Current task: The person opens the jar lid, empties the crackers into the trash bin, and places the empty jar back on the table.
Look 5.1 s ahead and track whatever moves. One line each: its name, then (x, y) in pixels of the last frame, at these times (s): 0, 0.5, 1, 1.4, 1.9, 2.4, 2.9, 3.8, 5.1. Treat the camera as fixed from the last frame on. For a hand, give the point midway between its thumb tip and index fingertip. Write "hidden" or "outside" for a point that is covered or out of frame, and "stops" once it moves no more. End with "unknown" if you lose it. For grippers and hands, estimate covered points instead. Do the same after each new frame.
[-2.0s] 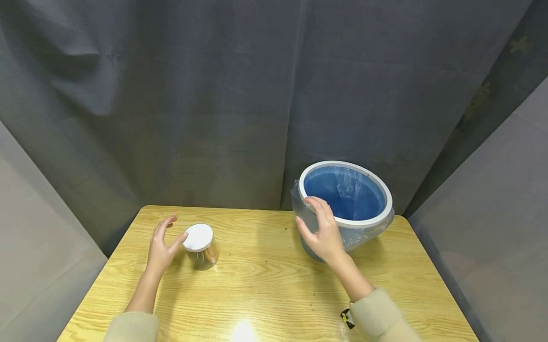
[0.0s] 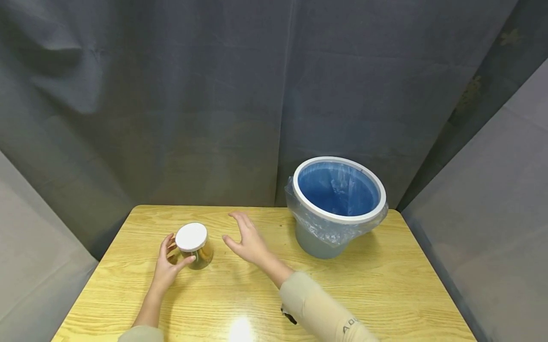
right hand: (236, 223) (222, 226) (219, 226) (215, 226) (209, 229) (206, 231) stops

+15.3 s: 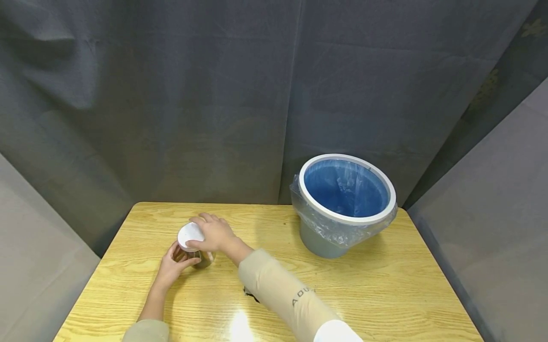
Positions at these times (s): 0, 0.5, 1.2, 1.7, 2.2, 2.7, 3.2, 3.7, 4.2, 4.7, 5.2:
white round jar lid: (193, 236) (193, 236) (193, 236) (193, 235) (193, 235) (193, 235) (192, 235) (193, 233) (199, 230) (202, 230) (206, 233)
right hand: (199, 229) (200, 229) (199, 232) (201, 232) (201, 234) (201, 234) (202, 234) (203, 232) (209, 229) (212, 230) (215, 232)

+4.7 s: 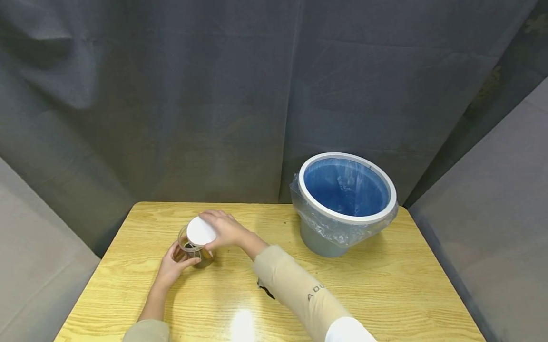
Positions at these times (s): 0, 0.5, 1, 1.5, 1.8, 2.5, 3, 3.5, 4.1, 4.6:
white round jar lid: (202, 230) (206, 232) (213, 235) (221, 238) (225, 239) (239, 242) (247, 245) (257, 249) (267, 255) (272, 258)
right hand: (212, 229) (215, 232) (221, 235) (230, 237) (233, 239) (246, 241) (254, 245) (263, 248) (273, 253) (277, 257)

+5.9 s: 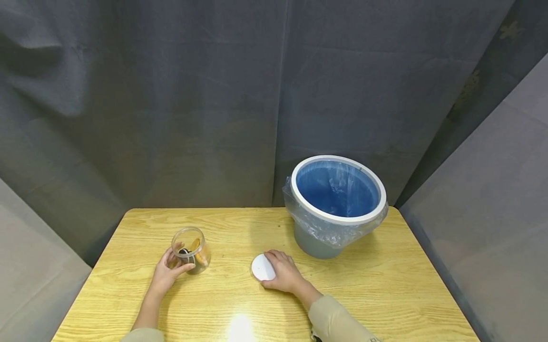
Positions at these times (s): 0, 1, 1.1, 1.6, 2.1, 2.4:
right hand: (271, 265) (269, 257) (269, 255) (268, 239) (278, 217) (290, 202)

